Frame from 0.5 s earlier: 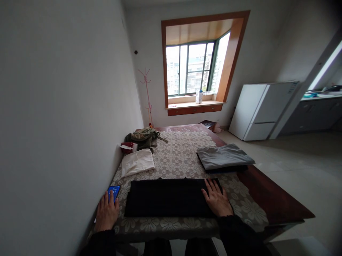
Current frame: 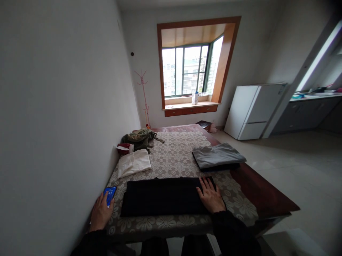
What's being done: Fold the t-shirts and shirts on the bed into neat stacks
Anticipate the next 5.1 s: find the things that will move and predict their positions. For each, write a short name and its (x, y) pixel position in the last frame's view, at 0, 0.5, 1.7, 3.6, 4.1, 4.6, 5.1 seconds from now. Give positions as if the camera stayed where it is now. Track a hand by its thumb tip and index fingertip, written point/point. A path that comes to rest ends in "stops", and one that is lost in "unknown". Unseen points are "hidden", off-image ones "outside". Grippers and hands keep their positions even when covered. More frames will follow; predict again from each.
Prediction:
black smartphone: (108, 197) (108, 197) (108, 197) (103, 207) stops
left hand: (111, 201)/(107, 194) (160, 181)/(164, 176) (128, 186)/(134, 179) (95, 217)/(98, 210) unknown
right hand: (201, 190)/(199, 180) (183, 182)/(180, 174) (214, 181)/(208, 177) (209, 181)/(204, 177) stops

